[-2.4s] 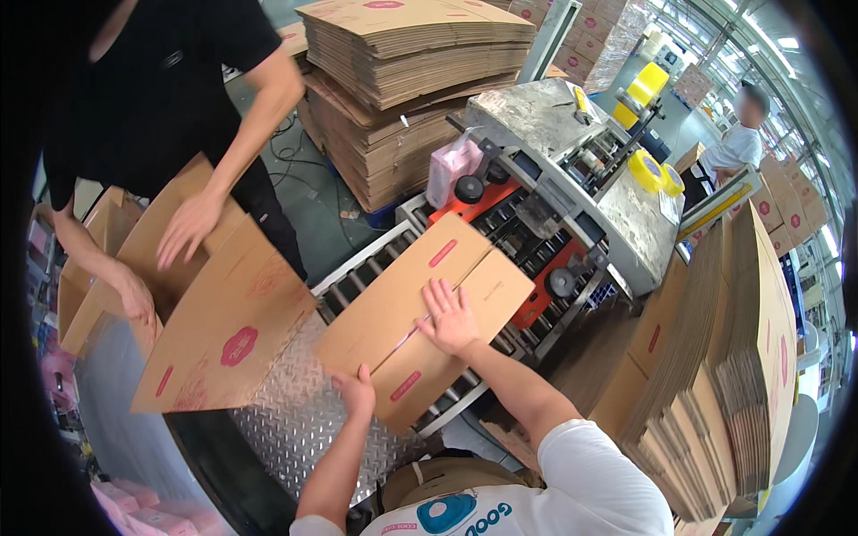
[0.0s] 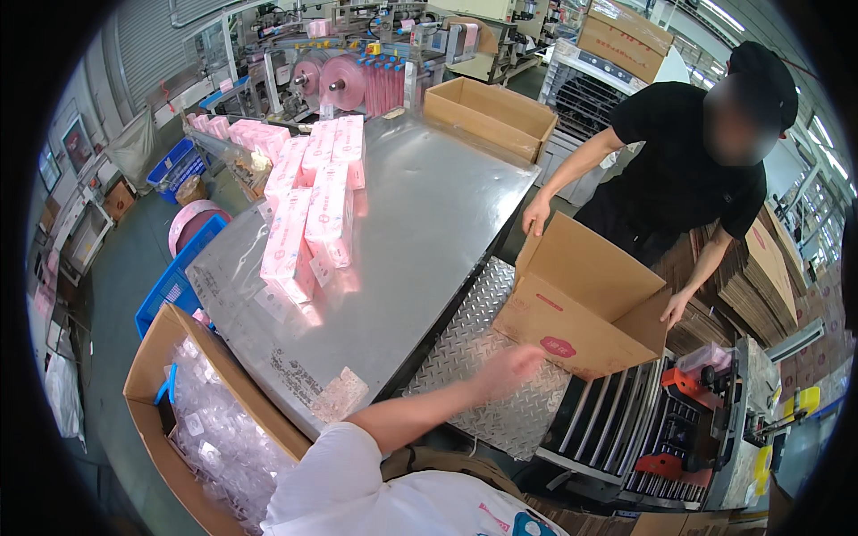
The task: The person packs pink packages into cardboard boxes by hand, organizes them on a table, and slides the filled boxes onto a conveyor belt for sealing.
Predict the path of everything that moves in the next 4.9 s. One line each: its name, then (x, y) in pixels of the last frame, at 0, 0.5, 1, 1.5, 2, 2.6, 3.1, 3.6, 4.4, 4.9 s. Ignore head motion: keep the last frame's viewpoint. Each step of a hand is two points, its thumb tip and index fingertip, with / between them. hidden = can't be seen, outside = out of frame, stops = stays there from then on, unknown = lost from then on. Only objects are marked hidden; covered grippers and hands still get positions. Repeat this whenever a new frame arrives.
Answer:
empty cardboard box: hidden (633, 411) (574, 394) (583, 396) (564, 408) (523, 388) (592, 393) (598, 420) (496, 403) (489, 399)
pink tissue package: (288, 247) (288, 247) (288, 247) (288, 247) (288, 247) (288, 247) (288, 247) (288, 247) (288, 247) (301, 305)
left hand: (537, 368)/(539, 360) (530, 398)/(526, 367) (545, 376)/(538, 365) (514, 281)/(505, 280) (563, 382)/(570, 368) (492, 355)/(496, 321) (480, 361)/(489, 365) (516, 414)/(510, 403) (355, 402)/(365, 406) (311, 343)/(286, 313)

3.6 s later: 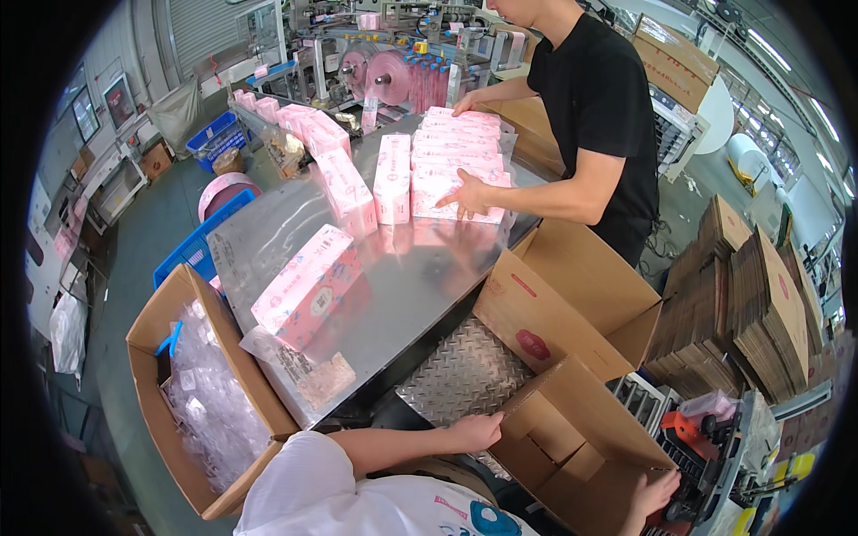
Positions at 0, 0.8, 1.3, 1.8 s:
empty cardboard box: (583, 453) (486, 416) (479, 410) (479, 410)
left hand: (500, 430)/(497, 418) (349, 389)/(358, 395) (309, 323)/(291, 291) (315, 298)/(292, 279)
right hand: (641, 478)/(673, 461) (591, 425)/(590, 420) (569, 391)/(589, 363) (384, 278)/(398, 240)

